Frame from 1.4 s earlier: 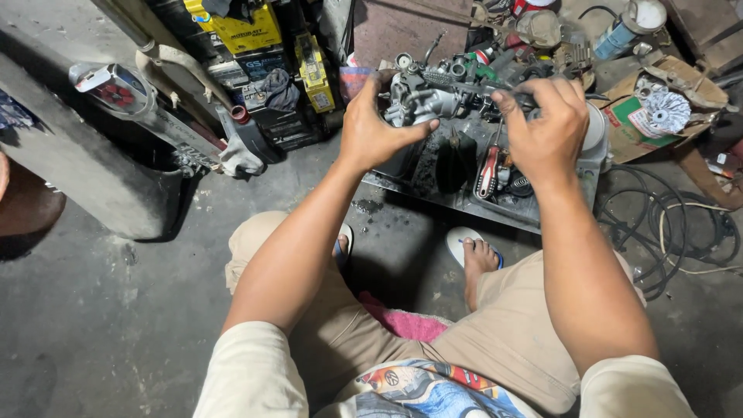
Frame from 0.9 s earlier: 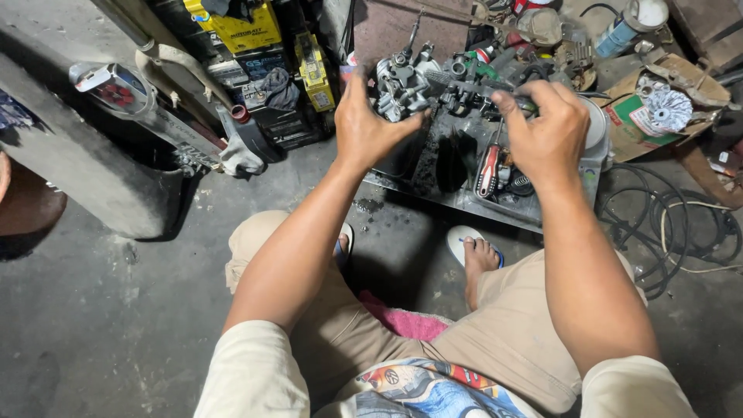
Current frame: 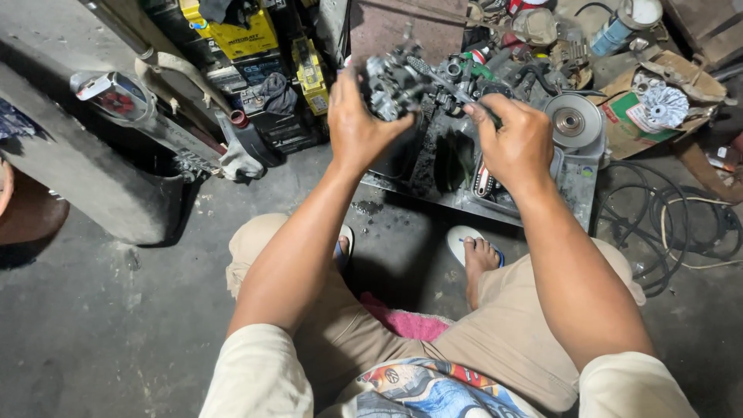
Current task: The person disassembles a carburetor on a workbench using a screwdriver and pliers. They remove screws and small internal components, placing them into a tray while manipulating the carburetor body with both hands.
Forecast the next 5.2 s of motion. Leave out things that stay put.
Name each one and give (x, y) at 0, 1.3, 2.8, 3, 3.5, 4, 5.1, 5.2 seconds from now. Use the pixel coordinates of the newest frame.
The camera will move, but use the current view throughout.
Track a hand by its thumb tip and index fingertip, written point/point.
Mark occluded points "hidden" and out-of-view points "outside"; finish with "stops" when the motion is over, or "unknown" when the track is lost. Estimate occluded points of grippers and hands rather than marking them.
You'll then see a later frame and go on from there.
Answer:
green-handled toothbrush: (462, 96) (457, 117) (459, 107) (457, 106) (451, 102) (440, 122) (432, 127) (438, 117)
left hand: (409, 112)/(357, 61) (409, 107)/(350, 56) (415, 103)/(357, 47) (413, 104)/(358, 46) (398, 115)/(358, 51) (387, 116)/(358, 51) (394, 107)/(347, 51) (414, 97)/(351, 48)
right hand: (473, 107)/(483, 106) (461, 120)/(469, 118) (469, 116)/(474, 117) (465, 119)/(474, 115) (469, 113)/(483, 102) (456, 138)/(460, 130) (446, 146)/(454, 146) (451, 137)/(456, 136)

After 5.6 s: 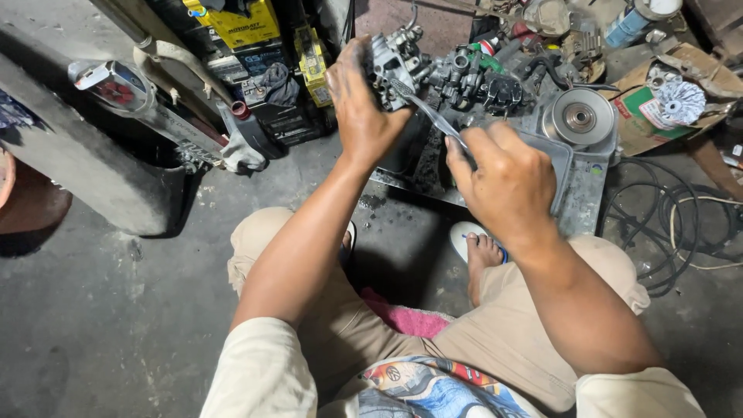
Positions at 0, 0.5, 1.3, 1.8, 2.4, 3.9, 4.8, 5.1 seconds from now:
silver metal carburetor body: (395, 69) (401, 73) (418, 71) (424, 65) (417, 76) (379, 67) (372, 69) (373, 73)
green-handled toothbrush: (445, 127) (465, 92) (466, 60) (477, 58) (474, 58) (456, 71) (456, 85) (445, 90)
left hand: (405, 103)/(360, 42) (420, 109)/(361, 49) (424, 104)/(380, 47) (433, 108)/(395, 42) (376, 53)/(422, 65) (336, 51)/(380, 59) (327, 56)/(372, 63) (333, 55)/(380, 66)
right hand: (455, 143)/(469, 147) (480, 114)/(487, 113) (426, 107)/(439, 96) (437, 88)/(443, 95) (436, 93)/(445, 91) (471, 90)/(469, 75) (475, 99)/(476, 84) (464, 106)/(465, 91)

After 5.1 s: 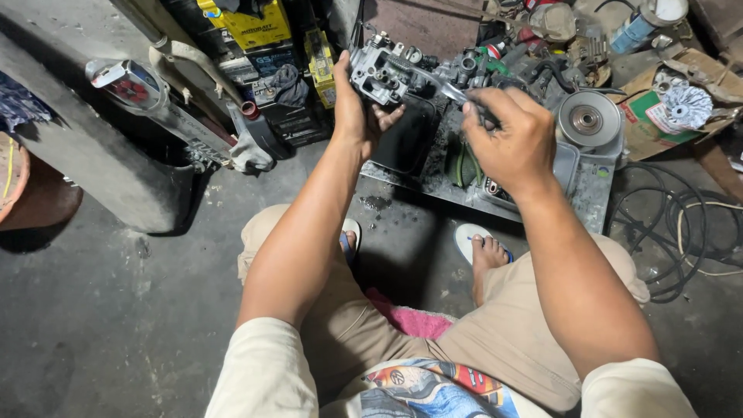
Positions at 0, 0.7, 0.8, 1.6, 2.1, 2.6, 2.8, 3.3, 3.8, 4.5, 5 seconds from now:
silver metal carburetor body: (381, 73) (370, 73) (370, 73) (367, 69) (362, 70) (375, 73) (378, 69) (375, 73) (375, 71) (370, 67) (366, 63)
green-handled toothbrush: (453, 92) (455, 100) (444, 106) (441, 115) (437, 109) (439, 119) (439, 115) (460, 106) (436, 116) stops
left hand: (340, 54)/(387, 66) (328, 60)/(372, 64) (331, 59)/(374, 61) (330, 61)/(365, 60) (320, 61)/(368, 54) (338, 63)/(370, 62) (352, 62)/(380, 68) (337, 60)/(370, 59) (345, 60)/(376, 58) (342, 64)/(368, 63) (337, 60)/(363, 58)
right hand: (472, 109)/(472, 93) (473, 114)/(473, 100) (462, 120)/(461, 105) (457, 130)/(458, 119) (456, 127)/(457, 113) (453, 134)/(455, 125) (456, 133)/(455, 122) (480, 124)/(481, 109) (455, 134)/(454, 119) (455, 137)/(457, 126) (454, 137)/(455, 125)

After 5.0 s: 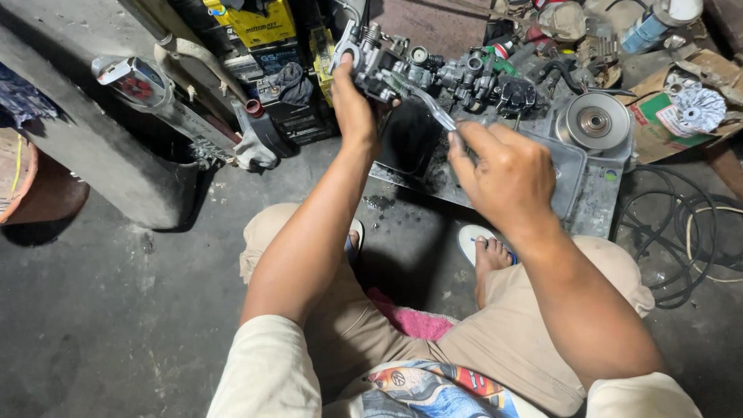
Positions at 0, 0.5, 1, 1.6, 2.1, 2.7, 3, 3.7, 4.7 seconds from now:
green-handled toothbrush: (442, 117) (455, 109) (446, 114) (445, 118) (451, 111) (446, 113) (451, 108) (452, 126) (478, 104)
left hand: (342, 60)/(367, 59) (328, 59)/(361, 48) (337, 64)/(367, 56) (348, 70)/(369, 67) (335, 62)/(367, 53) (338, 61)/(369, 59) (349, 60)/(377, 52) (338, 53)/(374, 54) (350, 54)/(360, 73)
right hand: (458, 139)/(460, 126) (473, 130)/(478, 113) (463, 133)/(464, 121) (464, 139)/(465, 128) (467, 130)/(471, 117) (463, 133)/(464, 119) (469, 128)/(470, 113) (466, 134)/(472, 127) (504, 119)/(503, 103)

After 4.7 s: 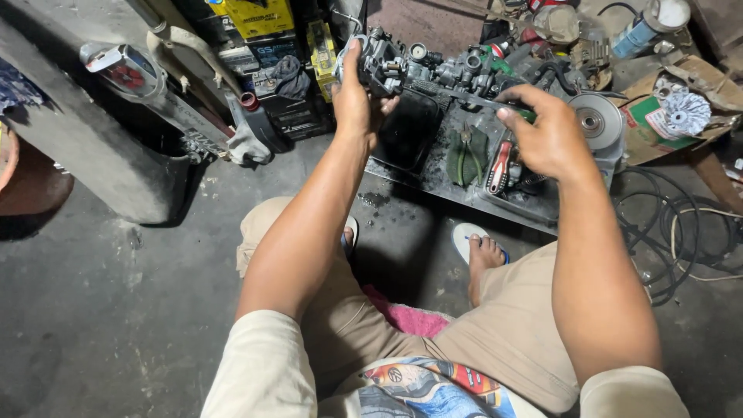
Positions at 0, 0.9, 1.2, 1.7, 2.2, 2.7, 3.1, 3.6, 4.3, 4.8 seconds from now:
silver metal carburetor body: (376, 63) (413, 48) (418, 51) (428, 41) (408, 23) (415, 16) stops
green-handled toothbrush: (478, 101) (490, 84) (495, 98) (518, 84) (523, 51) (507, 66) (507, 64) (507, 67) (508, 72) (496, 68)
left hand: (353, 47)/(361, 68) (402, 32)/(418, 50) (418, 38)/(407, 47) (430, 18)/(410, 37) (407, 5)/(395, 27) (407, 6)/(401, 15) (416, 11)/(401, 19) (407, 10)/(403, 15) (409, 12)/(402, 16) (402, 10)/(393, 24)
right hand: (505, 116)/(503, 100) (514, 94)/(511, 80) (518, 111)/(519, 96) (536, 94)/(541, 79) (540, 71)/(543, 55) (525, 84)/(530, 73) (523, 83)/(531, 70) (528, 90)/(535, 73) (529, 91)/(540, 75) (517, 90)/(522, 77)

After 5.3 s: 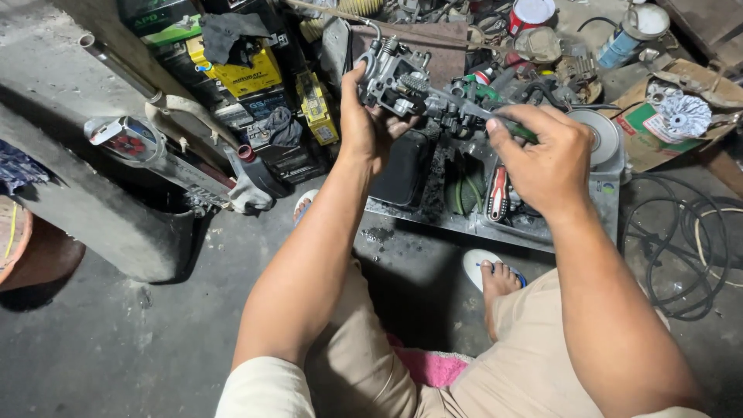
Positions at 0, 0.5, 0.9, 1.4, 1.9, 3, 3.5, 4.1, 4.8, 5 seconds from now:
silver metal carburetor body: (392, 77) (386, 80) (384, 78) (384, 77) (373, 70) (382, 70) (381, 70) (379, 73) (369, 73) (372, 72)
green-handled toothbrush: (476, 111) (478, 111) (466, 119) (466, 112) (458, 117) (460, 113) (469, 103) (451, 117) (454, 111) (452, 117)
left hand: (356, 70)/(401, 73) (345, 72)/(390, 71) (345, 75)/(388, 72) (345, 73)/(385, 68) (347, 68)/(376, 64) (345, 68)/(383, 69) (346, 69)/(377, 65) (336, 72)/(376, 65) (328, 73)/(363, 64) (330, 73)/(367, 65)
right hand: (496, 129)/(502, 113) (499, 126)/(505, 110) (490, 138)/(495, 121) (491, 132)/(494, 122) (478, 138)/(480, 134) (480, 134)/(488, 119) (489, 127)/(482, 135) (476, 139)/(471, 119) stops

